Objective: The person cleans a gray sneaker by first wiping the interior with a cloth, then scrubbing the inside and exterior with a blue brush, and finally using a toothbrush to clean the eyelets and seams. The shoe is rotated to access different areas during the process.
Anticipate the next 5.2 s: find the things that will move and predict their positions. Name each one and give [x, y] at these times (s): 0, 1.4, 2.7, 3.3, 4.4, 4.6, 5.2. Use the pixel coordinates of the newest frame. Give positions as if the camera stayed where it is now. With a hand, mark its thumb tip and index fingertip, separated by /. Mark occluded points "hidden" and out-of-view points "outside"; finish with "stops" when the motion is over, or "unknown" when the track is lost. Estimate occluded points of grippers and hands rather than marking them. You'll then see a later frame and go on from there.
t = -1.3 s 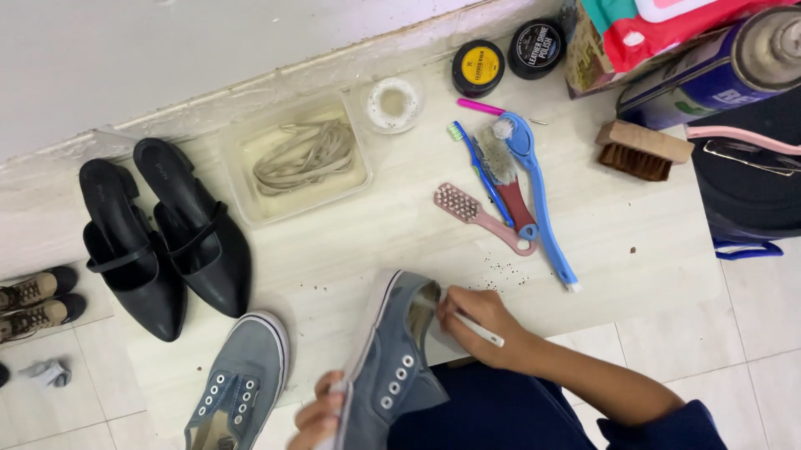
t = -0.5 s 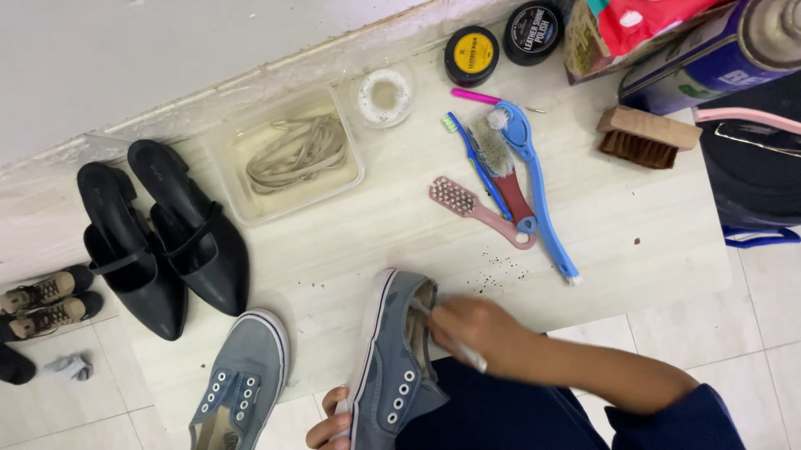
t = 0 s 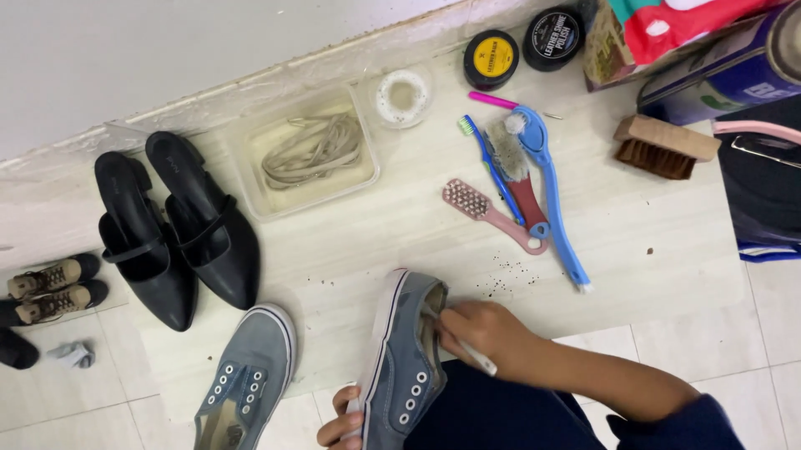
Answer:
gray canvas sneaker: [403, 365] [400, 366] [393, 365] [391, 365] [347, 345] [325, 312] [331, 249]
white toothbrush: [461, 344] [468, 337] [477, 327] [465, 306] [459, 294] [463, 273] [450, 81]
left hand: [366, 443]/[355, 435] [355, 448]/[354, 431] outside/[351, 431] outside/[348, 416] [311, 436]/[277, 368] [268, 366]/[255, 280] [256, 225]/[276, 162]
right hand: [440, 357]/[448, 353] [448, 327]/[469, 336] [443, 321]/[463, 334] [439, 300]/[461, 312] [431, 286]/[456, 291] [437, 278]/[456, 278] [416, 86]/[422, 83]

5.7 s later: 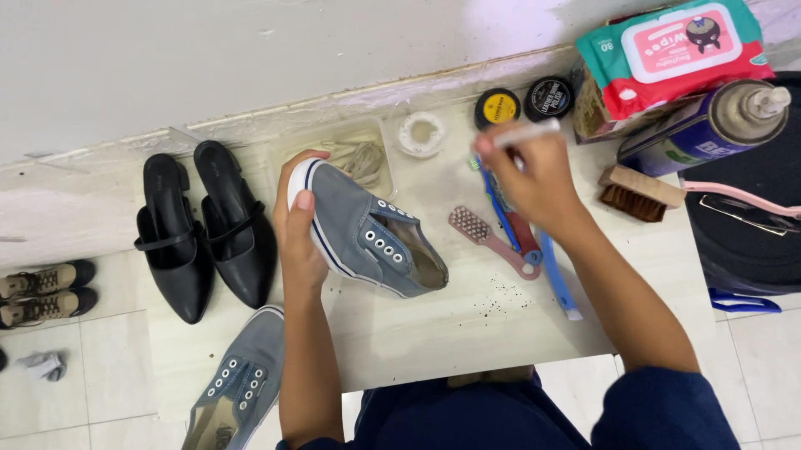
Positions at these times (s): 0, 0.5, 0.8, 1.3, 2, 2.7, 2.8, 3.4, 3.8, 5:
gray canvas sneaker: [365, 233] [393, 217] [392, 219] [386, 222] [385, 228] [387, 231] [389, 233] [397, 239] [398, 252] [382, 284]
white toothbrush: [513, 138] [456, 229] [446, 233] [437, 235] [451, 230] [433, 248] [441, 241] [452, 257] [487, 251] [535, 139]
left hand: [306, 194]/[325, 157] [350, 162]/[364, 137] [344, 164]/[365, 139] [334, 175]/[356, 144] [329, 187]/[350, 153] [334, 196]/[361, 156] [333, 199]/[359, 159] [356, 216]/[367, 167] [354, 242]/[359, 183] [341, 311]/[325, 229]
right hand: [473, 145]/[475, 155] [444, 227]/[441, 228] [437, 235]/[434, 238] [429, 238]/[426, 237] [444, 230]/[437, 232] [429, 247]/[428, 250] [431, 243]/[430, 248] [446, 257]/[442, 257] [460, 250]/[455, 252] [490, 148]/[490, 169]

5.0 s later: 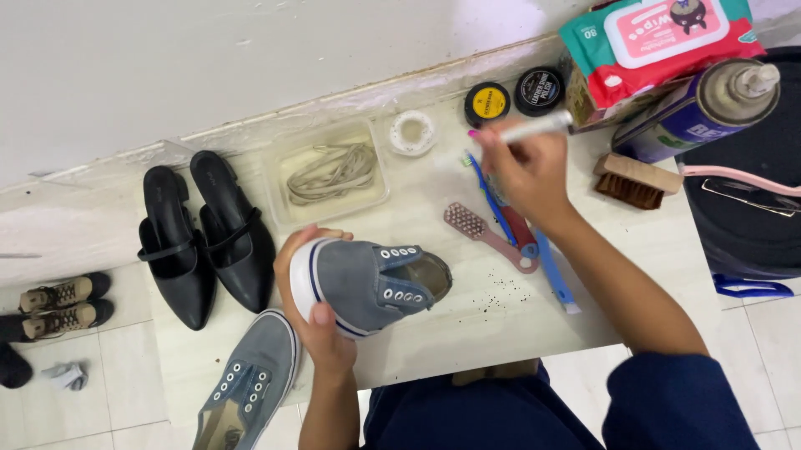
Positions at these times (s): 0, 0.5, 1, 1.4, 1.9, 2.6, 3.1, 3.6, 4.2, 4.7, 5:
gray canvas sneaker: [369, 284] [373, 309] [404, 260] [403, 241] [399, 236] [393, 250] [384, 292] [413, 380] [415, 377] [425, 377] [422, 379]
white toothbrush: [521, 131] [484, 104] [475, 246] [468, 242] [465, 238] [475, 250] [472, 251] [466, 278] [461, 288] [459, 288] [465, 279]
left hand: [325, 312]/[312, 232] [371, 357]/[311, 274] [441, 292]/[418, 254] [437, 285]/[404, 248] [433, 280]/[397, 245] [433, 293]/[405, 271] [445, 317]/[445, 304] [461, 336]/[394, 327] [452, 324]/[394, 331] [426, 346]/[403, 334] [425, 343]/[401, 332]
right hand: [477, 143]/[478, 164] [456, 113]/[456, 122] [458, 255]/[457, 257] [452, 247]/[449, 244] [449, 241]/[445, 240] [460, 251]/[453, 252] [456, 252]/[454, 257] [449, 280]/[452, 284] [457, 279]/[454, 285] [457, 278]/[454, 284] [452, 282]/[447, 285]

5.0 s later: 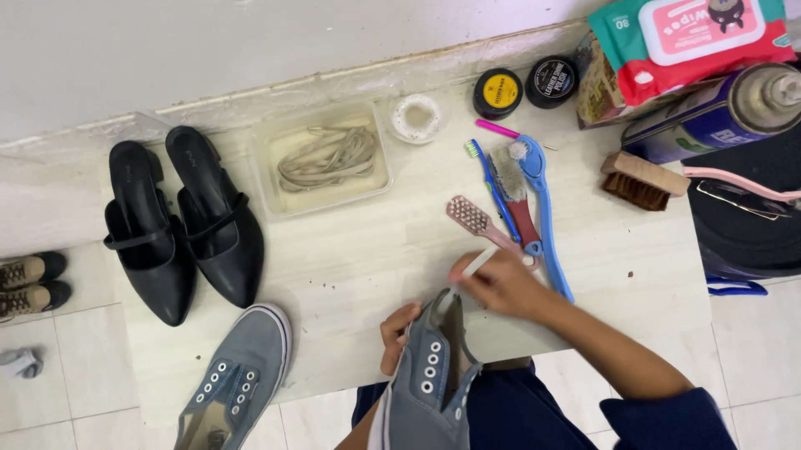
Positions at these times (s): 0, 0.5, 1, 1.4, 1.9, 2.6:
gray canvas sneaker: [425, 381] [422, 381] [397, 379] [397, 381] [429, 383] [296, 330]
white toothbrush: [467, 275] [457, 281] [455, 266] [447, 287] [460, 293] [461, 243]
left hand: [427, 343]/[404, 332] [416, 345]/[402, 331] [382, 349]/[378, 320] [399, 302]/[411, 281] [419, 346]/[406, 337] [424, 371]/[416, 334]
right hand: [456, 279]/[450, 281] [445, 281]/[443, 288] [438, 276]/[434, 281] [443, 285]/[438, 291] [454, 291]/[451, 290] [506, 364]/[516, 348]

